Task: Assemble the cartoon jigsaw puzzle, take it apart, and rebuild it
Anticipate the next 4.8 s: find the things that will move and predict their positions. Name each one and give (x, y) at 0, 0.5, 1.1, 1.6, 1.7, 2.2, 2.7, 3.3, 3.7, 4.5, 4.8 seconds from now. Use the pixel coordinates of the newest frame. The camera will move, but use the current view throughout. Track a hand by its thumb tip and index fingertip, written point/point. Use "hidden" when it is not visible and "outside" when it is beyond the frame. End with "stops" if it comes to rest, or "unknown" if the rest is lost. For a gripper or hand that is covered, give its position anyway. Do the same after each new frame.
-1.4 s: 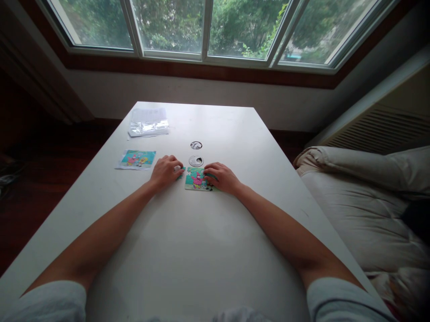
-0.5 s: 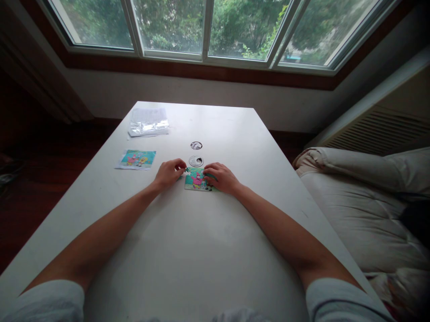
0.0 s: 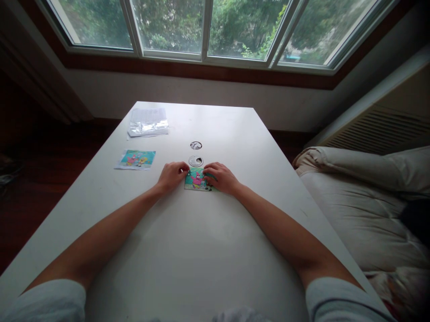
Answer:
left hand: (187, 172)/(189, 171) (185, 171)/(189, 170) (187, 172)/(189, 173) (180, 170)/(187, 168) (176, 170)/(182, 167) (179, 177)/(179, 170) (179, 167)/(179, 165) (172, 168)/(180, 163) (173, 165)/(175, 161) stops
right hand: (205, 178)/(202, 175) (204, 178)/(201, 174) (204, 178)/(201, 174) (204, 178)/(201, 174) (204, 178)/(201, 174) (203, 179)/(200, 174) (202, 181)/(199, 177) (211, 171)/(206, 168) (206, 181)/(202, 173) (209, 173)/(204, 171) (210, 170)/(207, 169)

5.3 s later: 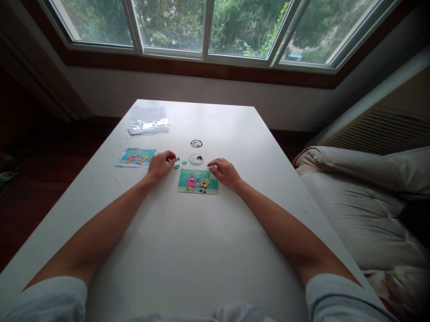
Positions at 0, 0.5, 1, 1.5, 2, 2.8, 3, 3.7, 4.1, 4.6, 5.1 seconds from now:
teal jigsaw piece: (177, 166) (177, 166) (177, 166) (179, 166) (184, 168) (203, 164) (206, 162) (215, 162) (218, 170) stops
left hand: (174, 160)/(176, 160) (175, 164)/(178, 163) (178, 169)/(180, 168) (177, 170)/(181, 168) (183, 169)/(185, 168) (201, 164)/(204, 162) (205, 162)/(204, 159) (207, 178)/(210, 177) (205, 186)/(213, 182) (205, 186)/(214, 182) (211, 196)/(218, 186)
right hand: (210, 169)/(208, 168) (211, 169)/(208, 169) (210, 170)/(208, 170) (210, 169)/(207, 170) (209, 171)/(206, 171) (210, 168)/(209, 167) (211, 165)/(209, 165) (216, 162)/(218, 163) (220, 170)/(220, 171) stops

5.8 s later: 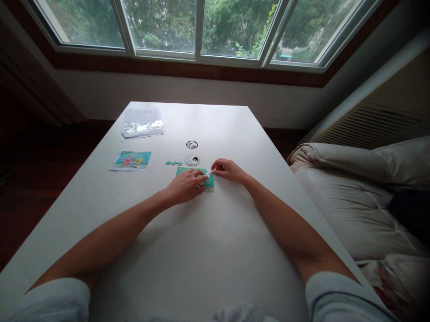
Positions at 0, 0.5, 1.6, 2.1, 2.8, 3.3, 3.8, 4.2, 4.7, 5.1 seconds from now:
teal jigsaw piece: (179, 163) (179, 163) (193, 167) (202, 170) (212, 166) (211, 169) stops
left hand: (204, 187)/(209, 180) (180, 164)/(179, 163) (192, 166)/(191, 164) (201, 172)/(196, 172) (205, 184)/(208, 181) (206, 190)/(213, 186) (206, 190)/(213, 185) (206, 189)/(214, 184) (189, 167)/(193, 166) (176, 162)/(176, 163)
right hand: (214, 173)/(212, 171) (214, 170)/(213, 171) (210, 167)/(210, 168) (204, 172)/(203, 167) (215, 166)/(213, 163) (214, 170)/(211, 168) stops

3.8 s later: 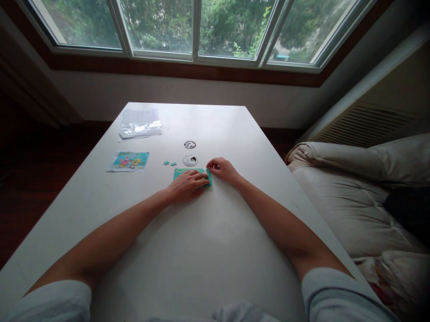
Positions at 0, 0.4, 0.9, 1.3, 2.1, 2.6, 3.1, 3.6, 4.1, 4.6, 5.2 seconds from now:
teal jigsaw piece: (173, 164) (173, 164) (173, 164) (173, 164) (178, 162) (197, 168) (199, 169) (207, 168) stops
left hand: (203, 190)/(211, 185) (204, 189)/(211, 184) (186, 167)/(190, 166) (173, 162)/(173, 163) (175, 162)/(176, 163) (194, 169)/(192, 168) (196, 170)/(194, 171) (203, 189)/(208, 182) stops
right hand: (211, 169)/(207, 169) (211, 170)/(208, 170) (212, 169)/(207, 169) (212, 169)/(208, 169) (211, 169)/(208, 169) (202, 168)/(201, 169) (199, 170)/(200, 170) (207, 166)/(207, 167) stops

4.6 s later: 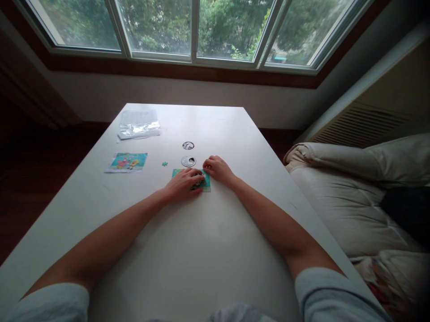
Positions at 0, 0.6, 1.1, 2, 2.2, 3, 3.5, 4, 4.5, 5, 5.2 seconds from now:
teal jigsaw piece: (165, 164) (165, 164) (165, 164) (165, 163) (170, 161) (196, 172) (203, 173) stops
left hand: (201, 189)/(206, 181) (200, 189)/(205, 181) (181, 165)/(183, 165) (165, 164)/(165, 162) (168, 162)/(171, 158) (193, 175)/(195, 169) (196, 180)/(199, 177) (198, 183)/(201, 181) (198, 182)/(203, 179) (198, 183)/(203, 181) (198, 183)/(202, 182)
right hand: (205, 169)/(204, 170) (207, 170)/(203, 170) (211, 167)/(205, 164) (211, 167)/(205, 166) (210, 167)/(205, 166) (198, 174)/(198, 175) (205, 173)/(207, 173) stops

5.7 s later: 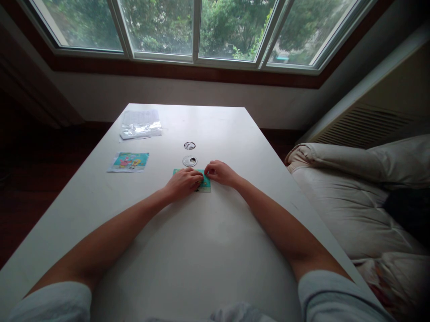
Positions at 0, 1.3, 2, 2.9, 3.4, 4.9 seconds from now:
cartoon jigsaw puzzle: (191, 181) (191, 181) (190, 181) (207, 178) (224, 164) (228, 159)
left hand: (199, 183)/(204, 183) (200, 186)/(204, 183) (186, 171)/(189, 171) (178, 165)/(182, 165) (179, 169)/(182, 169) (183, 188)/(183, 169)
right hand: (208, 175)/(206, 176) (210, 176)/(206, 178) (204, 176)/(201, 177) (213, 180)/(206, 178) (227, 164)/(221, 161) (196, 191)/(196, 173)

